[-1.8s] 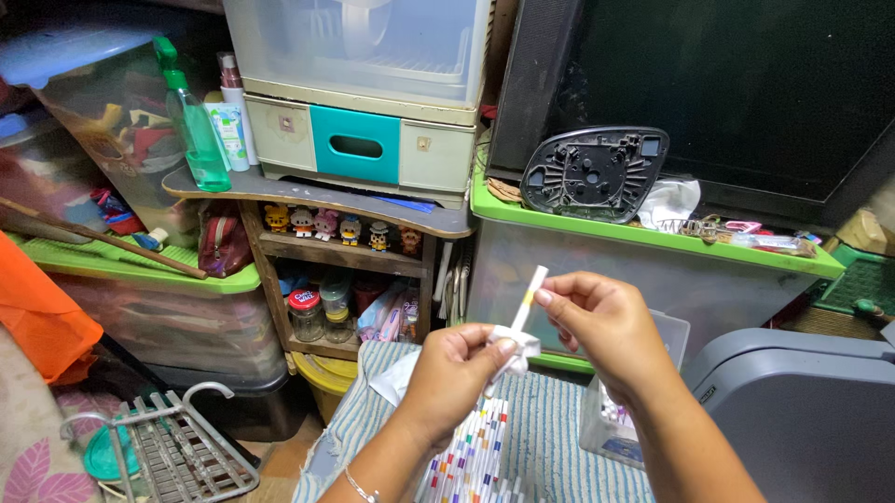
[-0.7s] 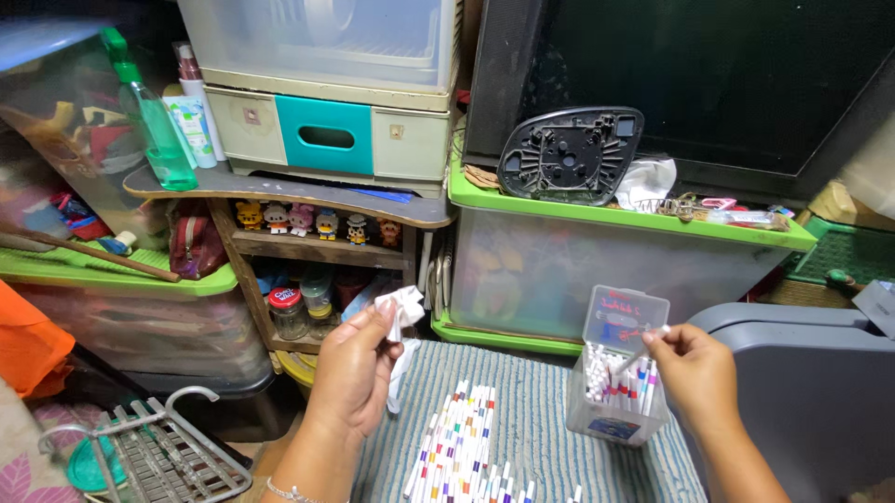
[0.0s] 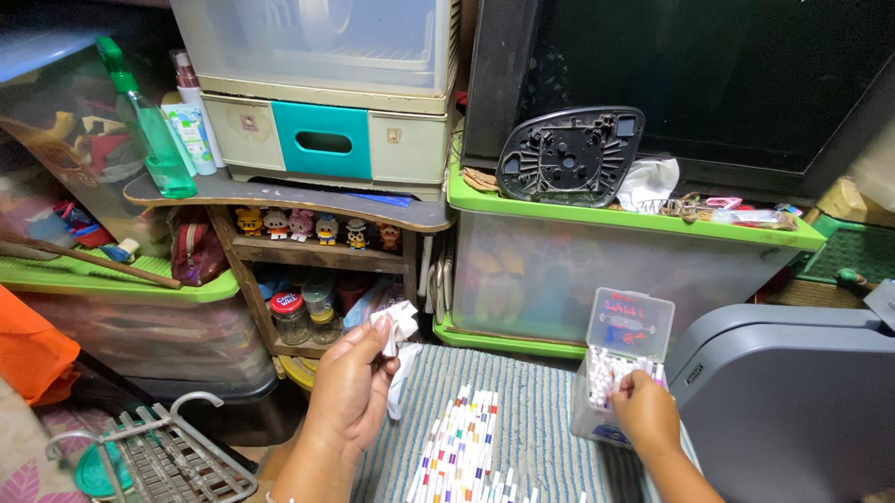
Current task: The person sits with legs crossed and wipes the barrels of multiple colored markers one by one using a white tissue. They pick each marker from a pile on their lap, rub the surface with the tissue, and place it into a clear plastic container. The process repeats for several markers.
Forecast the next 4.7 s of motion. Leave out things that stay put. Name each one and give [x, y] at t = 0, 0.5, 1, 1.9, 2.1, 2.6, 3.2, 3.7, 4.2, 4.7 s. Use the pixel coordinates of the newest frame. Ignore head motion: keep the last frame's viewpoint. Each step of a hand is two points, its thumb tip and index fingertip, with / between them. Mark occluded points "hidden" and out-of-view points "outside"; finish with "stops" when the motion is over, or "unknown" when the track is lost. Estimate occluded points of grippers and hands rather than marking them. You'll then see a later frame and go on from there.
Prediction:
crumpled white tissue: [396, 324] [392, 327] [379, 329] [406, 334] [425, 333] [443, 298] [446, 305] [426, 290] [464, 315] [439, 300]
white marker with dark purple band: hidden hidden hidden [514, 369] [501, 301] [438, 299] [437, 302] [437, 315] [441, 296] [436, 304]
left hand: [381, 322]/[395, 320] [378, 323]/[391, 323] [364, 327]/[378, 325] [381, 333]/[403, 336] [403, 326]/[425, 332] [435, 303]/[452, 293] [434, 308]/[443, 296] [421, 304]/[428, 288] [455, 312]/[462, 306] [431, 310]/[437, 296]
right hand: [612, 395]/[624, 393] [605, 385]/[619, 383] [493, 437]/[493, 427] [519, 361]/[517, 358] [542, 304]/[545, 296] [474, 347]/[483, 339] [470, 356]/[482, 357] [477, 366]/[482, 365] [480, 354]/[485, 353] [472, 362]/[491, 366]

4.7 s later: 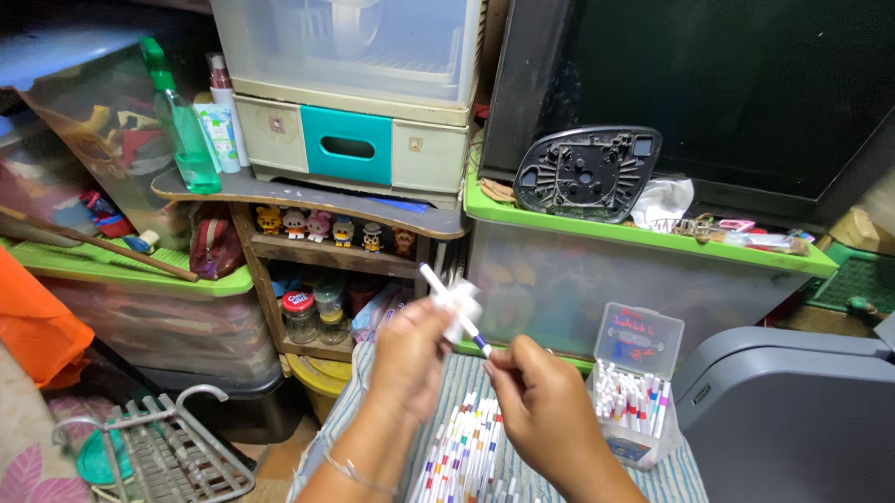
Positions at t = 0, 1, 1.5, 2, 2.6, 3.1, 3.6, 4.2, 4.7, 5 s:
crumpled white tissue: [457, 306] [479, 327] [448, 314] [434, 304] [457, 319] [435, 306] [422, 294] [435, 301] [422, 291] [413, 293]
white marker with dark purple band: [456, 310] [459, 305] [448, 319] [450, 332] [451, 321] [449, 330] [449, 334] stops
left hand: [450, 315]/[456, 302] [473, 324]/[480, 318] [440, 319]/[447, 305] [425, 313]/[431, 305] [447, 324]/[455, 308] [437, 315]/[446, 302] [413, 303]/[422, 296] [434, 307]/[443, 295] [416, 296]/[426, 288] [411, 298]/[417, 291]
right hand: [490, 369]/[509, 374] [490, 362]/[500, 365] [480, 376]/[495, 380] [483, 378]/[483, 381] [483, 376]/[499, 377] [482, 382]/[503, 388] [488, 383]/[494, 389] [487, 381]/[492, 389] [488, 383]/[493, 393] [487, 384]/[491, 382]

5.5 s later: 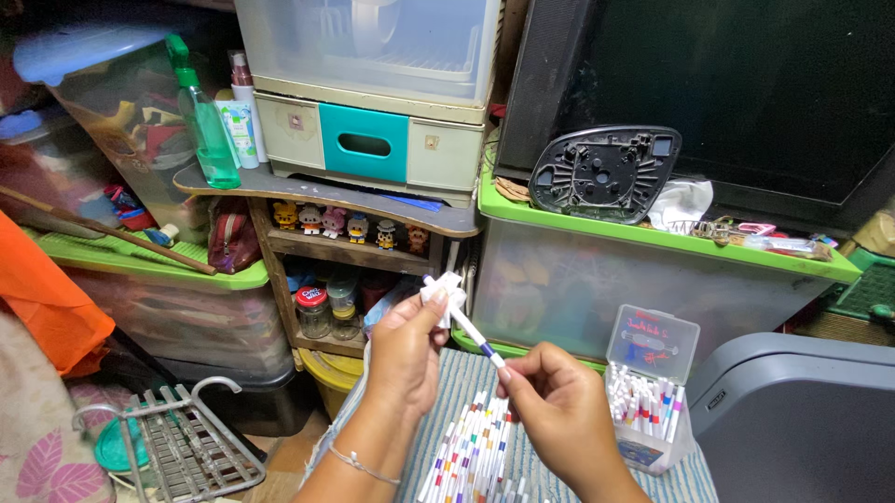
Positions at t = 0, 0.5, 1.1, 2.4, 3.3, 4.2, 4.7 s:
crumpled white tissue: [445, 296] [435, 282] [460, 302] [501, 363] [447, 288] [432, 280] [490, 316]
white marker with dark purple band: [466, 324] [471, 328] [471, 321] [536, 326] [478, 332] [471, 330] [475, 298]
left hand: [446, 298]/[453, 293] [428, 289]/[436, 280] [452, 304]/[455, 295] [496, 355]/[508, 362] [444, 295]/[454, 292] [421, 284]/[430, 277] [482, 315]/[495, 304]
right hand: [503, 373]/[504, 379] [520, 366]/[515, 373] [509, 375]/[514, 381] [581, 285]/[580, 288] [515, 384]/[523, 380] [507, 391]/[519, 387] [505, 364]/[526, 372]

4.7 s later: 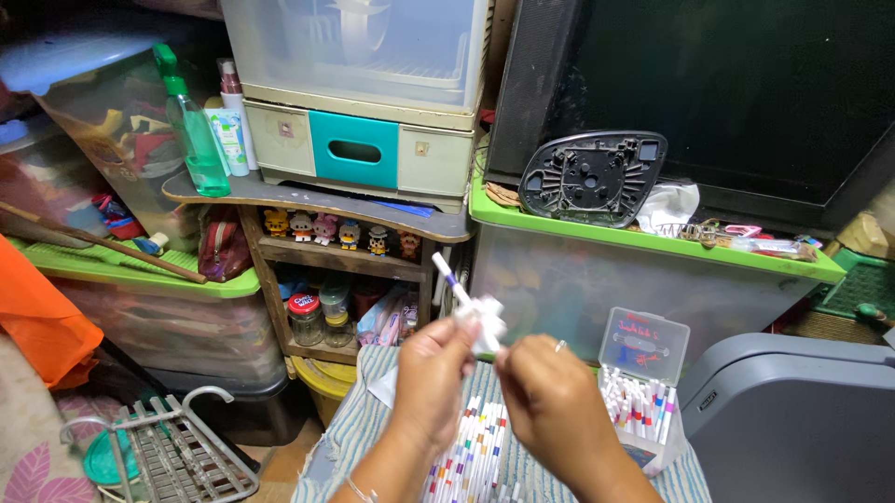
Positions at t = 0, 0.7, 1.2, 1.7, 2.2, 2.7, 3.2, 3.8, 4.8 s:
crumpled white tissue: [482, 321] [485, 326] [457, 311] [464, 317] [437, 302] [446, 315] [435, 303] [486, 333] [441, 314]
white marker with dark purple band: [467, 303] [469, 304] [456, 317] [462, 320] [470, 343] [452, 328] [456, 338] [463, 307] [458, 337]
left hand: [475, 320]/[487, 309] [476, 322]/[486, 315] [454, 319]/[461, 307] [461, 323]/[468, 316] [429, 309]/[437, 300] [440, 318]/[452, 304] [427, 306]/[438, 302] [478, 324]/[487, 319] [435, 316]/[445, 306]
right hand: [497, 369]/[518, 377] [496, 367]/[503, 365] [488, 375]/[514, 383] [497, 387]/[505, 382] [503, 390]/[510, 387] [488, 384]/[502, 387] [490, 388]/[495, 395] [495, 367]/[501, 369] [492, 390]/[498, 396]

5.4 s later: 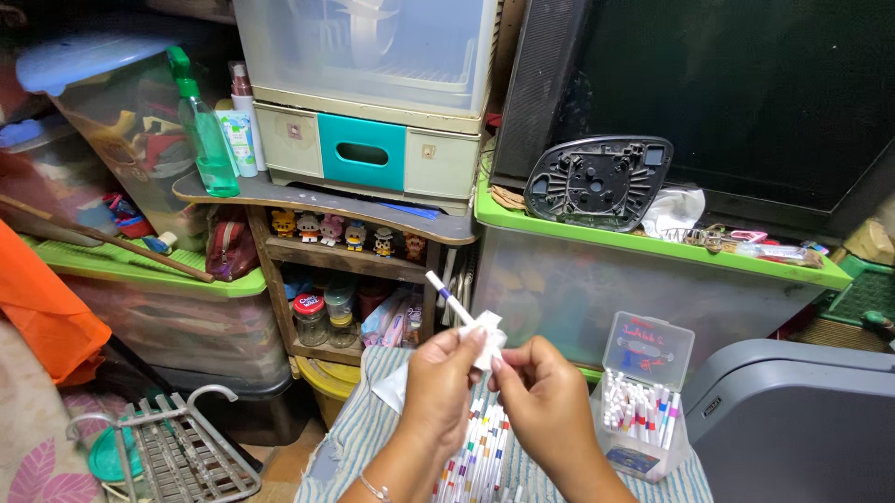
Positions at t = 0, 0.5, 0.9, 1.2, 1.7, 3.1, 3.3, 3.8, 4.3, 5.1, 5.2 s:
crumpled white tissue: [484, 337] [453, 312] [479, 329] [485, 353] [505, 368] [417, 352] [414, 352] [409, 359] [365, 352] [435, 346] [451, 342]
white marker with dark purple band: [463, 313] [465, 332] [470, 322] [481, 344] [519, 334] hidden hidden hidden hidden hidden hidden
white marker with blue band: hidden hidden hidden hidden hidden hidden hidden hidden hidden [501, 312] [482, 310]
left hand: [473, 324]/[483, 322] [447, 316]/[456, 304] [467, 326]/[480, 322] [484, 348]/[494, 344] [511, 369]/[516, 370] [405, 348]/[420, 346] [402, 349]/[417, 349] [393, 353]/[409, 359] [350, 351]/[369, 350] [416, 344]/[436, 343] [431, 339]/[451, 336]
right hand: [496, 368]/[500, 371] [501, 386]/[511, 390] [498, 383]/[508, 386] [522, 353]/[527, 352] [530, 306]/[533, 319] [630, 423]/[643, 435] [622, 427]/[641, 437] [538, 417]/[545, 409] [498, 461]/[504, 426] [548, 337]/[550, 334] [524, 342]/[528, 341]

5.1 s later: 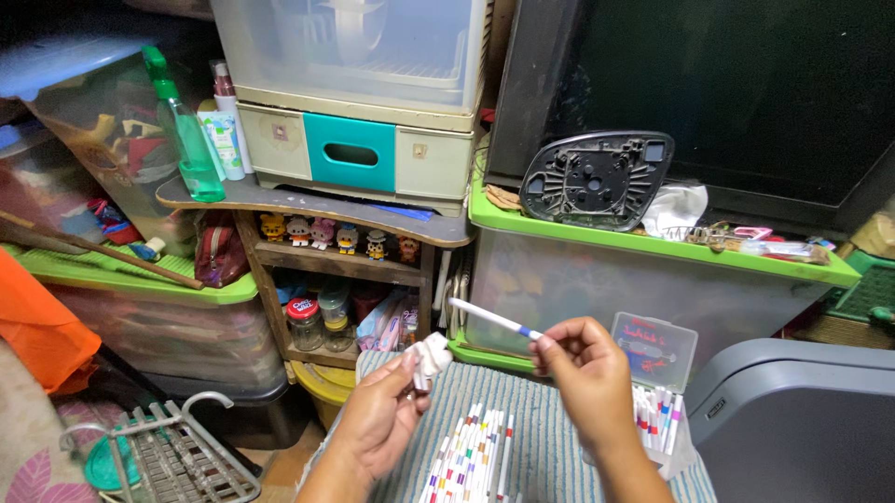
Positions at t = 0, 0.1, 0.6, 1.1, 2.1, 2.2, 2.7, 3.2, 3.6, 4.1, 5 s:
crumpled white tissue: [429, 358] [445, 354] [439, 319] [478, 332] [428, 306] [474, 337] [479, 347] [425, 310] [412, 311] [432, 314] [470, 322]
white marker with blue band: [498, 320] [477, 320] [448, 335] [454, 303] [456, 352] [462, 321] [453, 317] [459, 358] [450, 365] [448, 342] [457, 310]
left hand: [409, 356]/[431, 354] [425, 351]/[446, 347] [435, 321]/[447, 319] [475, 327]/[487, 320] [433, 313]/[446, 306] [465, 336]/[477, 319] [471, 339]/[485, 333] [421, 319]/[432, 309] [413, 309]/[424, 301] [434, 322]/[447, 312] [464, 322]/[474, 313]
right hand: [548, 346]/[550, 343] [522, 354]/[527, 353] [478, 388]/[497, 396] [485, 368]/[508, 378] [492, 404]/[493, 406] [492, 390]/[506, 396] [487, 384]/[504, 387] [491, 400]/[493, 403] [481, 423]/[506, 432] [482, 408]/[497, 411] [496, 378]/[505, 383]

